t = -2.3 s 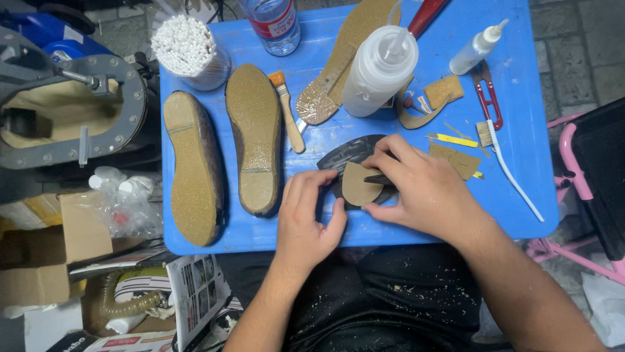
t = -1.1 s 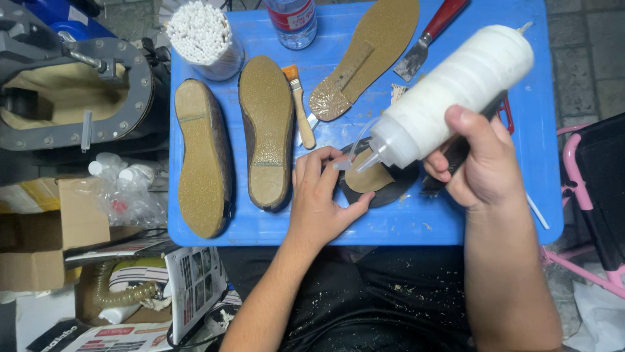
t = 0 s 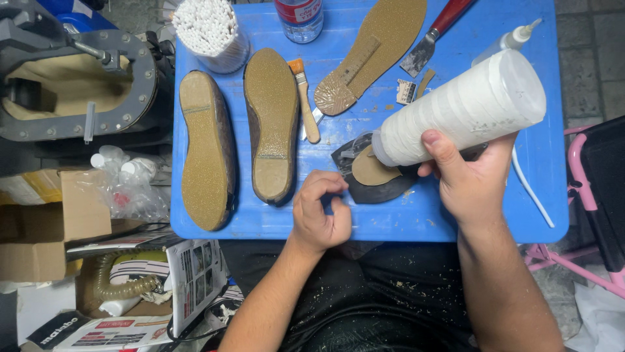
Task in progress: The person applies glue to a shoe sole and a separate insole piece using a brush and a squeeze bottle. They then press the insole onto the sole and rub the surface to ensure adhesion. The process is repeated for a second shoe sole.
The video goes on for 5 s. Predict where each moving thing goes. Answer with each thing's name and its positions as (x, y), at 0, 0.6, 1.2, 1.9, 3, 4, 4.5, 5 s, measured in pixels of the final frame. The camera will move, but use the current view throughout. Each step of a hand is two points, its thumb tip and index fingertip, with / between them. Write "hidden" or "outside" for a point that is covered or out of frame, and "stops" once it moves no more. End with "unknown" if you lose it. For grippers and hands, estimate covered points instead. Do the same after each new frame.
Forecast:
large white squeeze bottle: (457, 110) (469, 125) (456, 118) (486, 115) (499, 8) (482, 28) stops
black glue brush: (473, 153) (487, 164) (479, 154) (477, 164) (468, 67) (424, 130) (417, 125) (422, 144)
small glue bottle: (506, 43) (506, 43) (506, 43) hidden (574, 210) hidden hidden hidden
left hand: (336, 195)/(332, 182) (327, 199)/(318, 195) (327, 197)/(319, 194) (328, 195)/(323, 190) (366, 187)/(354, 168) (379, 187)/(353, 160) (379, 187)/(353, 161) (383, 183)/(357, 157)
right hand: (431, 133)/(467, 107) (439, 143)/(473, 113) (432, 137)/(468, 102) (497, 114)/(469, 109) outside (408, 143)/(413, 129) (403, 132)/(410, 116) (408, 152)/(416, 135)

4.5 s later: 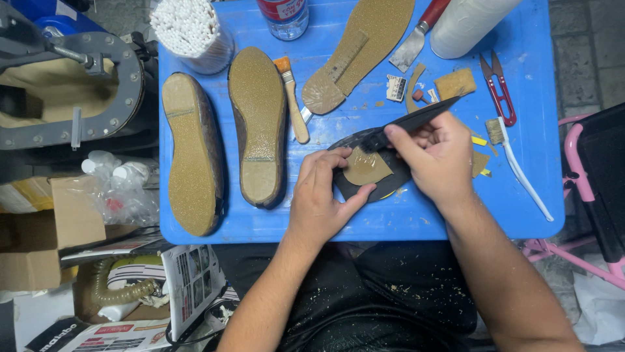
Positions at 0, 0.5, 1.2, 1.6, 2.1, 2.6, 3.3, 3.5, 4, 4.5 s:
black glue brush: (408, 123) (414, 143) (426, 142) (448, 131) (420, 144) (434, 137) (429, 140) (446, 131) (415, 135) (425, 144)
left hand: (372, 187)/(344, 163) (376, 184)/(348, 159) (358, 194)/(356, 136) (367, 194)/(349, 142) (383, 182)/(345, 147) (357, 200)/(352, 125) (370, 188)/(345, 124) (372, 190)/(338, 134) (379, 188)/(336, 140) (396, 199)/(340, 142)
right hand: (395, 131)/(401, 114) (401, 151)/(408, 133) (413, 147)/(420, 135) (429, 133)/(437, 120) (407, 149)/(415, 140) (414, 142)/(422, 130) (410, 144)/(419, 130) (423, 134)/(431, 123) (397, 139)/(408, 129) (408, 147)/(415, 132)

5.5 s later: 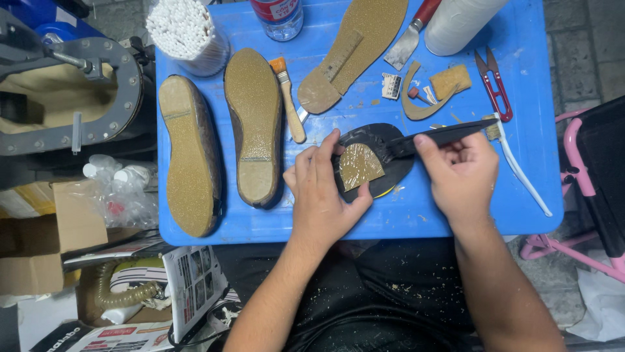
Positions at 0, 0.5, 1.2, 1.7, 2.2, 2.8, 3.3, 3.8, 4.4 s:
black glue brush: (441, 136) (428, 150) (438, 147) (431, 152) (455, 132) (422, 113) (459, 96) stops
left hand: (365, 189)/(334, 132) (381, 197)/(335, 135) (345, 189)/(362, 115) (371, 183)/(331, 129) (368, 184)/(330, 131) (367, 185)/(330, 131) (379, 224)/(367, 202) (365, 213)/(357, 196) (355, 207)/(345, 188)
right hand: (422, 138)/(432, 130) (412, 158)/(419, 143) (418, 159)/(421, 146) (411, 154)/(418, 149) (434, 130)/(447, 132) (404, 118)/(418, 101) (536, 118)/(560, 101) (456, 238)/(452, 233) (445, 203)/(442, 200)

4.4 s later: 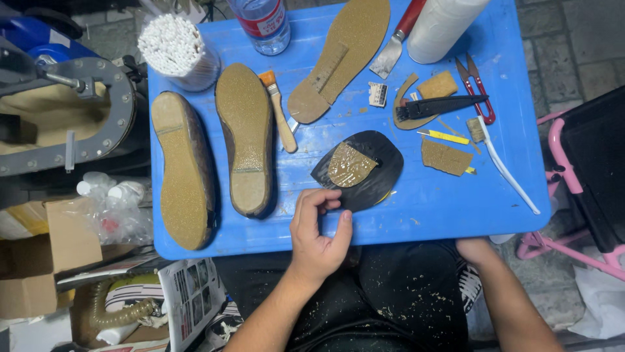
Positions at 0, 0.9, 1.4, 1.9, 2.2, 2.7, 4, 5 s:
black glue brush: (441, 106) (441, 106) (422, 116) (393, 130) (302, 209) (244, 252) (282, 308) (282, 306)
blue and grey rag: hidden (204, 290) (204, 290) (225, 279) (222, 275) (230, 300) outside outside
left hand: (346, 212)/(336, 193) (129, 312)/(122, 304) (204, 286)/(202, 286) (247, 280)/(236, 267) (240, 283)/(232, 271) (228, 282)/(218, 282) (277, 312)/(256, 312) (290, 322)/(281, 311)
right hand: (438, 208)/(435, 205) (499, 164)/(491, 158) unknown

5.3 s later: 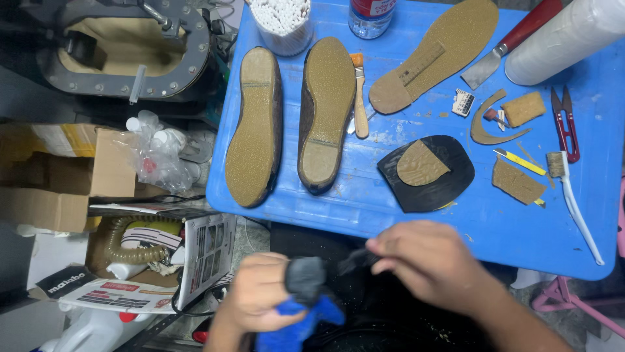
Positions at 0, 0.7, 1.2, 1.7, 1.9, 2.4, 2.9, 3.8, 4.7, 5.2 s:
black glue brush: (359, 260) (435, 164) (482, 90) (473, 17) (513, 52) (531, 84) (505, 92) (454, 120) (503, 107) (519, 113)
tan heel piece: (421, 164) (414, 164) (452, 89) (454, 31) (461, 31) stops
tan heel piece: (389, 95) (389, 95) (389, 95) (390, 87) (394, 88) (413, 62) (422, 52) stops
brown flat shoe with tan sole: (326, 112) (326, 112) (326, 112) (326, 112) (326, 112) (326, 112) (326, 112) (401, 88) (416, 84) (414, 83)
left hand: (306, 311)/(299, 296) (262, 262)/(247, 247) (348, 267)/(342, 251) (400, 130)/(392, 88) (391, 112)/(389, 72) (410, 87)/(410, 38) (357, 98)/(345, 71) (430, 98)/(340, 13) (380, 79)/(386, 41) (365, 84)/(363, 48)
right hand: (378, 266)/(377, 243) (403, 185)/(432, 149) (440, 115)/(470, 74) (441, 50)/outside (478, 71)/(502, 38) (503, 80)/(507, 75) (481, 93)/(488, 88) (408, 159)/(432, 134) (432, 134)/(466, 129) (441, 129)/(470, 133)

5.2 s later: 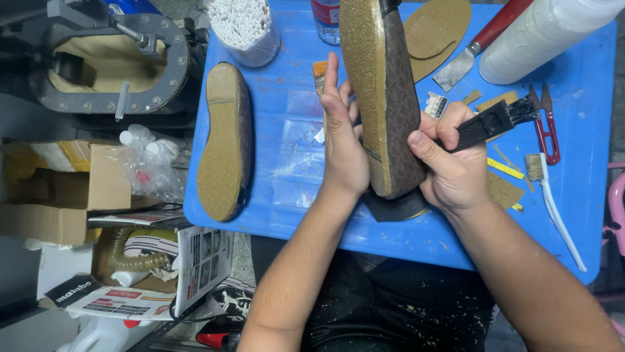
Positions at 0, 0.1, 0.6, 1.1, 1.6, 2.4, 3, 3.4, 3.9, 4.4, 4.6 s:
black glue brush: (490, 122) (485, 129) (509, 113) (505, 105) (500, 103) (497, 106) (507, 106) (505, 107) (505, 101) (453, 127) (440, 131)
brown flat shoe with tan sole: (382, 96) (380, 97) (405, 84) (377, 82) (391, 96) (388, 98) (368, 92) (386, 97) (388, 97) (376, 97) (367, 97)
left hand: (325, 103)/(332, 61) (337, 103)/(349, 54) (450, 199)/(372, 125) (474, 202)/(439, 127) (446, 232)/(458, 199) (403, 223)/(406, 202) (517, 221)/(500, 108) (519, 248)/(538, 175) (416, 181)/(366, 122) (387, 173)/(338, 97) (370, 174)/(335, 101)
right hand: (413, 141)/(444, 143) (407, 143)/(440, 145) (430, 120)/(460, 127) (440, 115)/(464, 133) (446, 119)/(464, 132) (439, 115)/(458, 134) (424, 123)/(444, 136) (443, 112)/(464, 134) (452, 110)/(464, 129) (393, 165)/(430, 142) (388, 177)/(421, 146)

